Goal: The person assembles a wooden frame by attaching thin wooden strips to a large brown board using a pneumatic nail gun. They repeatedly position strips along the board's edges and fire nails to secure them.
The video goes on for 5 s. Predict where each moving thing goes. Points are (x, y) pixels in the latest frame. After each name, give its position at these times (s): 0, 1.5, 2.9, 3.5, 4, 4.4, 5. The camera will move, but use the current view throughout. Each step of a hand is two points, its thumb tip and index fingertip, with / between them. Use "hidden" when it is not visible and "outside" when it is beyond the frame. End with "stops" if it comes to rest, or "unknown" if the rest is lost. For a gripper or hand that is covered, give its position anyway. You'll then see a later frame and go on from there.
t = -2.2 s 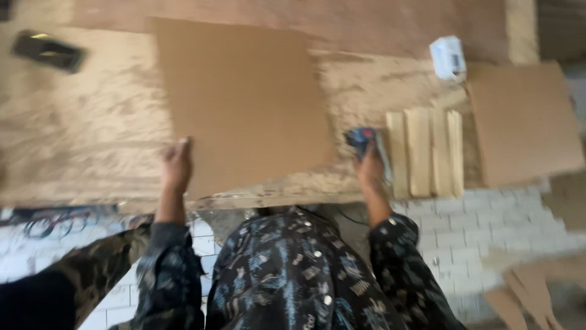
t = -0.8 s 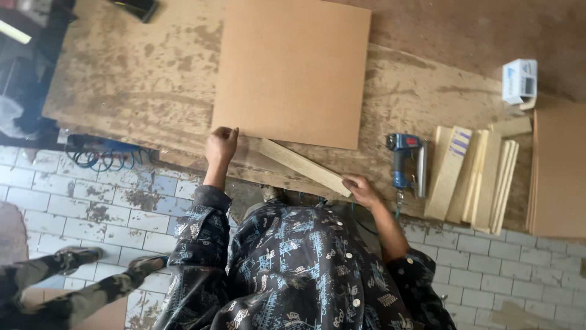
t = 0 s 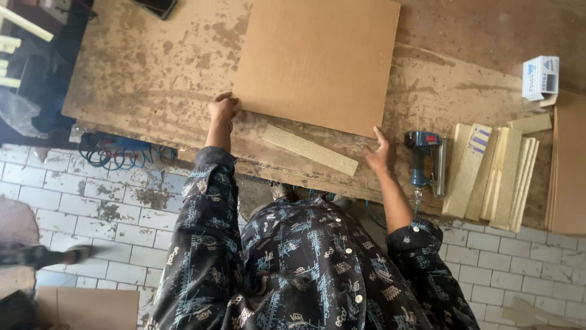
square brown board: (317, 57) (334, 80) (325, 73) (325, 73) (325, 73) (325, 73) (327, 80)
blue pneumatic nail gun: (424, 158) (424, 158) (421, 148) (345, 145) (324, 145) (338, 149) (410, 147)
left hand: (237, 98)/(233, 91) (263, 140)/(247, 121) (291, 153)/(287, 134) (294, 154)/(293, 139) (291, 152)/(293, 137) (291, 154)/(293, 139) (256, 99)/(250, 108)
right hand: (364, 147)/(377, 126) (358, 170)/(375, 160) (406, 172)/(435, 153) (354, 168)/(355, 161) (340, 166)/(344, 158) (352, 169)/(354, 154) (395, 162)/(418, 146)

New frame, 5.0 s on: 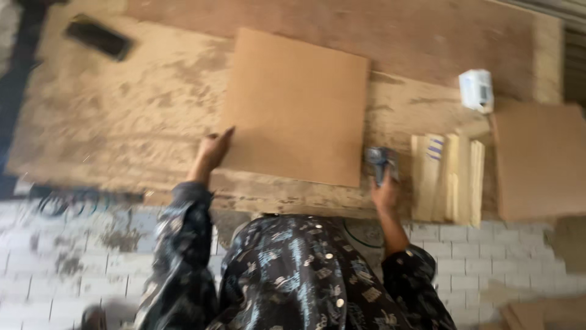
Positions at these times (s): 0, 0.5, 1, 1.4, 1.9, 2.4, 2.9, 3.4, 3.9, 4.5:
square brown board: (297, 106) (244, 85) (261, 97) (252, 99) (276, 80) (268, 93) (270, 103) stops
wooden strip with purple marks: (428, 177) (428, 177) (428, 177) (388, 161) (272, 178) (278, 177) (278, 177) (281, 179) (279, 180) hidden
left hand: (230, 132)/(224, 139) (240, 160)/(242, 174) (271, 170)/(267, 167) (214, 183)/(190, 162) (215, 151)/(196, 133) (205, 166)/(200, 160) (225, 187)/(207, 173) stops
right hand: (369, 176)/(388, 160) (409, 202)/(436, 198) (412, 208)/(436, 195) (382, 199)/(395, 182) (314, 175)/(318, 157) (331, 177)/(335, 155) (327, 181)/(336, 164) (328, 180)/(339, 167) (327, 175)/(339, 170) (327, 174)/(340, 169)

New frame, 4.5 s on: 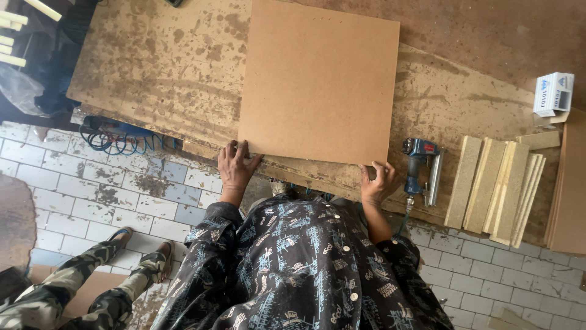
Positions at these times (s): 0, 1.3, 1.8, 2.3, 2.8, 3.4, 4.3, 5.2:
square brown board: (320, 84) (313, 86) (313, 86) (313, 86) (298, 71) outside outside outside
blue pneumatic nail gun: (419, 165) (316, 164) (340, 167) (412, 142) (425, 151) stops
left hand: (260, 156)/(244, 143) (302, 168)/(302, 139) (302, 168)/(303, 140) (269, 161)/(247, 129) (217, 119)/(204, 105) outside (300, 150)/(302, 133) (344, 198)/(346, 178)
right hand: (359, 166)/(374, 164) (325, 183)/(328, 171) (347, 188)/(353, 186) (402, 156)/(422, 143) (352, 135)/(358, 131) outside (479, 233)/(483, 239) (489, 239)/(488, 241)

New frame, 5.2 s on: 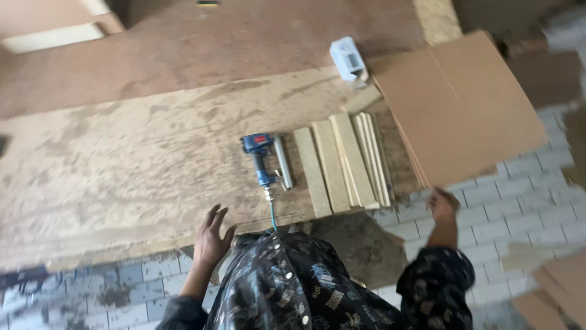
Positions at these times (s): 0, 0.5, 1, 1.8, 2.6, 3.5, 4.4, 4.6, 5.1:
square brown board: (460, 105) (412, 75) (257, 92) (185, 136) (171, 142) (190, 134) (186, 135) (190, 133) (202, 126)
plain pale wooden strip: (312, 172) (312, 172) (312, 172) (312, 172) (247, 102) (201, 200) (209, 204) (212, 203) (230, 195)
left hand: (234, 226)/(226, 207) (243, 219)/(236, 198) (216, 181)/(212, 169) (212, 193)/(218, 195) (196, 193)/(203, 196) (161, 214)/(167, 218) (161, 197)/(148, 193) (164, 197)/(149, 192) (162, 190)/(155, 186)
right hand: (436, 183)/(438, 185) (428, 174)/(428, 178) (320, 156)/(318, 158) (320, 172)/(324, 166) (261, 119)/(265, 110) (239, 194)/(227, 185) (243, 196)/(236, 193) (240, 194)/(236, 185) (264, 199)/(268, 180)

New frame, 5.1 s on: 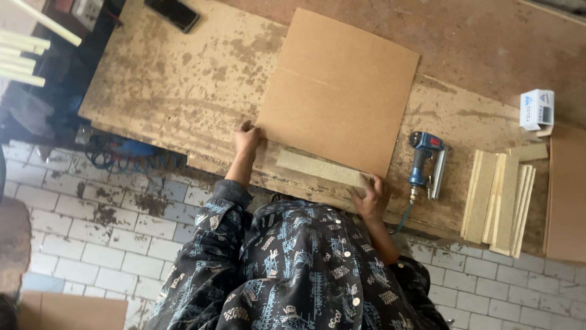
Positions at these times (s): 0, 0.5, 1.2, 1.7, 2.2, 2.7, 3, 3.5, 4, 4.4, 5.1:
square brown board: (339, 94) (333, 93) (332, 102) (335, 103) (331, 109) (331, 109) (331, 109) (331, 109) (331, 109) (334, 122) (309, 109)
blue pneumatic nail gun: (426, 158) (426, 158) (426, 158) (426, 158) (426, 158) (413, 155) (346, 176) (331, 178) (361, 179) (406, 172) (438, 171)
left hand: (257, 130)/(249, 121) (253, 129)/(248, 122) (268, 164)/(256, 149) (270, 165)/(258, 154) (285, 173)/(284, 159) (293, 177)/(291, 169) (303, 175)/(302, 166) (297, 173)/(297, 165) (299, 175)/(296, 165) (283, 149)/(260, 133) (277, 165)/(276, 171)
right hand: (354, 189)/(367, 175) (372, 178)/(385, 162) (361, 186)/(376, 178) (363, 185)/(377, 180) (392, 177)/(414, 167) (399, 162)/(408, 157) (351, 194)/(355, 192) (341, 196)/(350, 190) (364, 192)/(374, 188) (398, 179)/(419, 169) (364, 178)/(382, 159)

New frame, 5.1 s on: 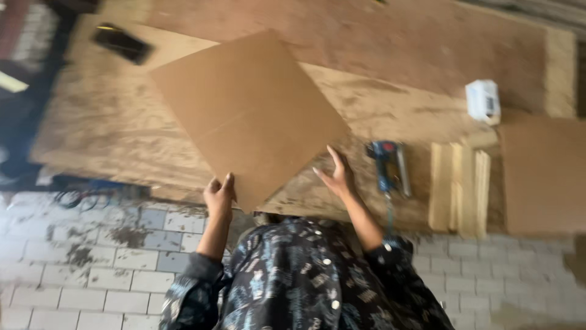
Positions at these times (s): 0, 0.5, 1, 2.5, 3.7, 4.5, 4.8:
square brown board: (249, 117) (261, 109) (254, 99) (261, 112) (275, 110) (263, 114) (263, 114)
blue pneumatic nail gun: (386, 165) (386, 165) (386, 165) (386, 165) (386, 165) (366, 140) (303, 181)
wooden strip with purple marks: (441, 186) (441, 186) (387, 161) (284, 185) (285, 181) hidden hidden
left hand: (232, 178)/(233, 185) (303, 171)/(306, 177) (241, 165)/(247, 167) (234, 203)/(196, 184) (239, 186)/(206, 176) (265, 188)/(260, 171) (264, 186)/(260, 172)
right hand: (319, 171)/(332, 150) (412, 204)/(435, 196) (395, 195)/(390, 189) (326, 180)/(331, 163) (330, 178)/(340, 168) (364, 156)/(381, 144) (318, 192)/(323, 186)

